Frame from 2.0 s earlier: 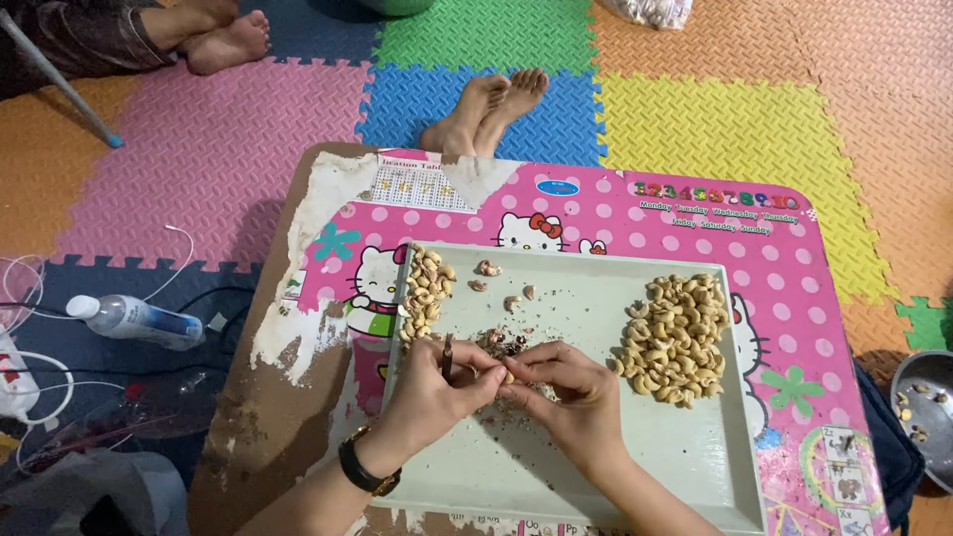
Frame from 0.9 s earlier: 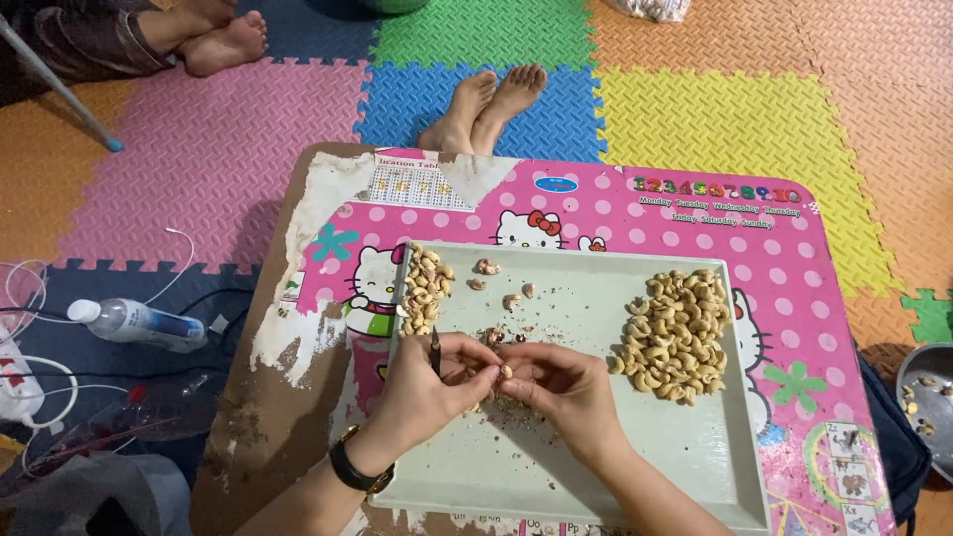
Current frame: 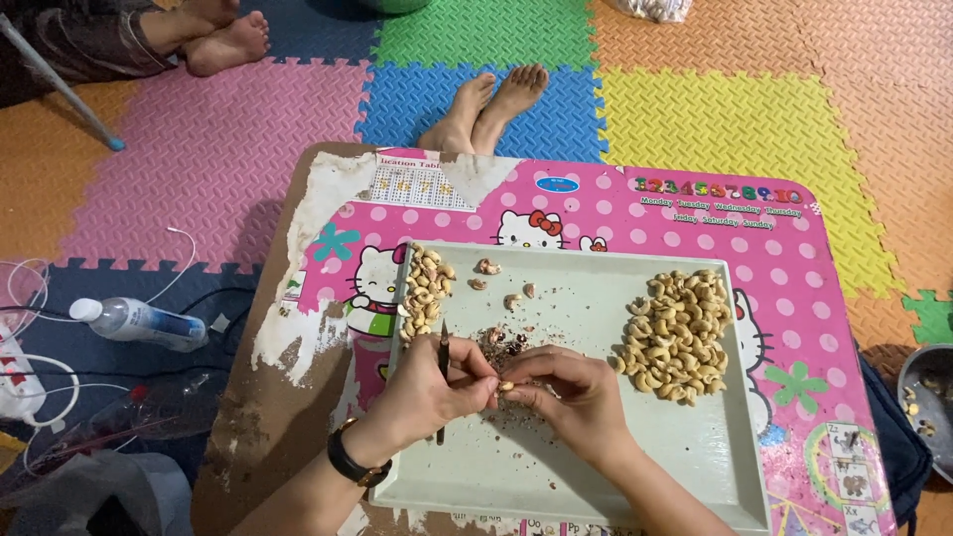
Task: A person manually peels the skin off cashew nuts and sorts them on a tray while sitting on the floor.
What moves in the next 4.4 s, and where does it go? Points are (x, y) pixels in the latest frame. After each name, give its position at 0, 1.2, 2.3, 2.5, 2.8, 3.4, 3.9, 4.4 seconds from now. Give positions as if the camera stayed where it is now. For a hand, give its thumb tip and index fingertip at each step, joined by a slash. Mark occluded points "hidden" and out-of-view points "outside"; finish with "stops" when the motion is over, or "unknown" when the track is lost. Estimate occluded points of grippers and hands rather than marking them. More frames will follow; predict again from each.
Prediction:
small dark peeling knife: (442, 366) hidden (461, 374) (478, 360) (490, 364) hidden hidden hidden
cashew nut: (505, 386) (511, 363) (511, 356) (514, 352) stops
left hand: (490, 391)/(490, 389) (496, 376)/(501, 368) (485, 364)/(477, 381) (498, 362)/(497, 316) (489, 372)/(516, 327) (484, 371)/(519, 330) (487, 370)/(521, 331) (472, 368)/(515, 335)
right hand: (509, 398)/(507, 384) (520, 375)/(515, 364) (529, 362)/(518, 350) (531, 357)/(521, 345) (531, 357)/(522, 335) (531, 361)/(524, 340) stops

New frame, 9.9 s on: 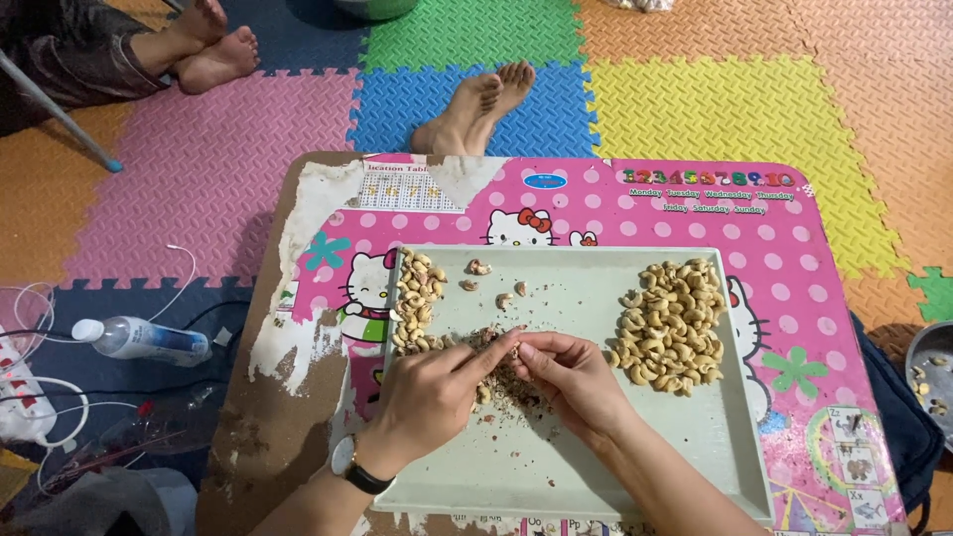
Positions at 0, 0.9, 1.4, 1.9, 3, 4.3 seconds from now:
right hand: (528, 354)/(516, 342) (530, 352)/(516, 332) (528, 357)/(520, 348) (528, 358)/(531, 356) (523, 364)/(525, 358) (520, 371)/(526, 364)

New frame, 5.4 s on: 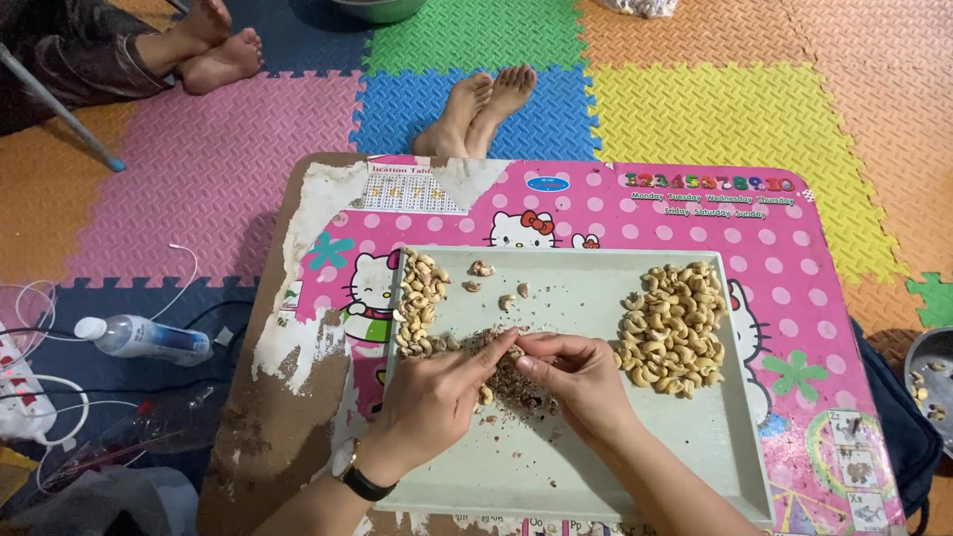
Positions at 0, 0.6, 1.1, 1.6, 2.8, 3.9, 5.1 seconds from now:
left hand: (475, 370)/(513, 327) (485, 367)/(510, 321) (493, 372)/(520, 329) (496, 378)/(527, 337) (493, 376)/(526, 334) stops
right hand: (526, 368)/(524, 353) (530, 359)/(520, 336) (530, 357)/(513, 346) (533, 354)/(527, 354) (531, 352)/(524, 352) (532, 355)/(519, 332) (524, 369)/(525, 352)

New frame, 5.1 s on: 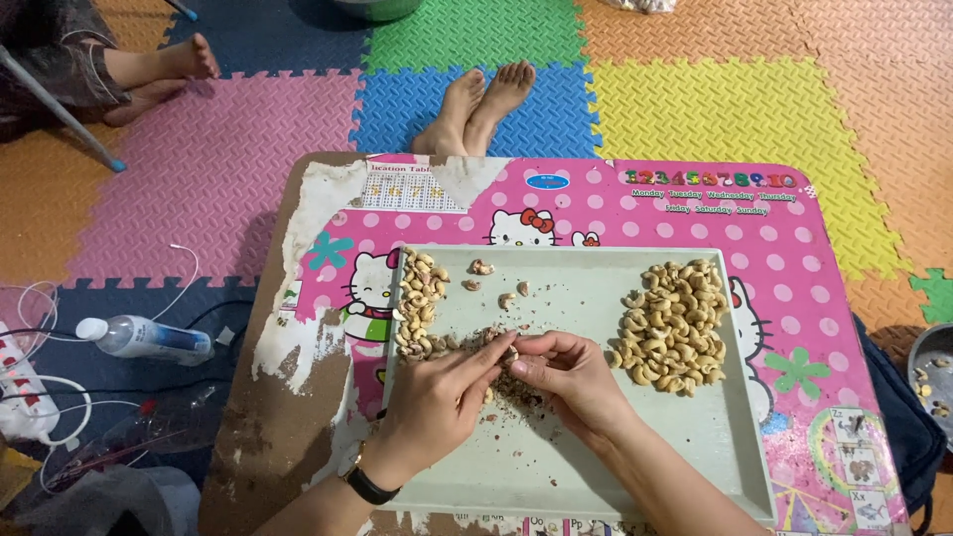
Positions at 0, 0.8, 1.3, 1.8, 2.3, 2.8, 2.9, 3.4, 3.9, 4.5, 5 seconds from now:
left hand: (485, 373)/(512, 329) (485, 376)/(514, 336) (486, 369)/(508, 341) (485, 370)/(498, 329) (483, 366)/(510, 329) (476, 372)/(514, 335) (475, 376)/(514, 339) (477, 375)/(510, 336) (473, 374)/(509, 334) (479, 369)/(510, 331) (485, 365)/(478, 357)

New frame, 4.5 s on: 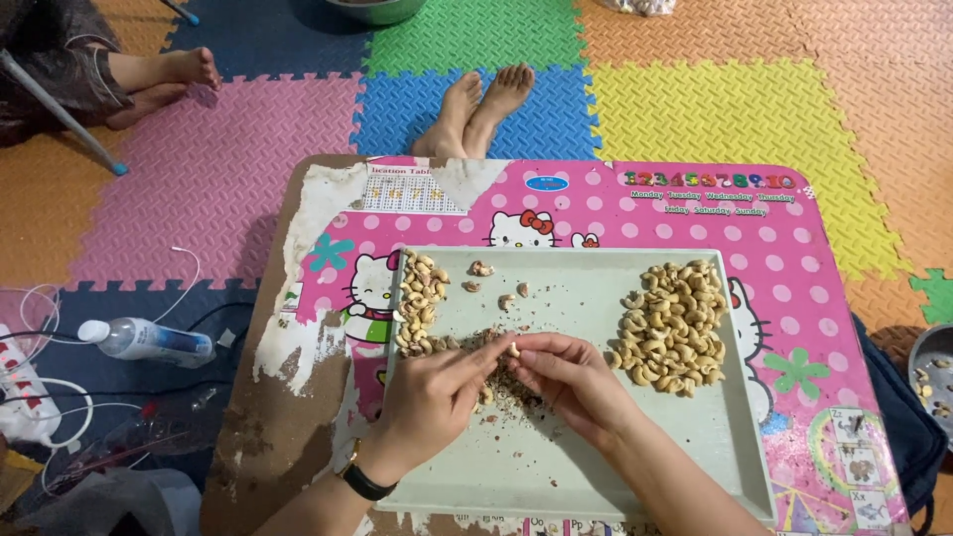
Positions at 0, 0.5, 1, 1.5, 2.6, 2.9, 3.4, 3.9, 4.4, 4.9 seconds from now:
small dark peeling knife: (468, 369) (462, 369) (450, 356) (457, 297) (460, 358) (470, 365) hidden hidden hidden hidden
cashew nut with brown skin: (469, 286) (469, 286) (469, 286) hidden (499, 344) stops
left hand: (478, 368)/(509, 330) (484, 364)/(477, 356) (472, 352)/(481, 315) (453, 301)/(464, 284) (467, 362)/(482, 316) (463, 375)/(494, 323) (465, 370)/(496, 325) (462, 373)/(497, 330) stops
right hand: (530, 357)/(515, 341) (529, 359)/(516, 346) (555, 347)/(548, 335) (626, 348)/(597, 320) (515, 351)/(502, 331) (513, 360)/(504, 333) stops

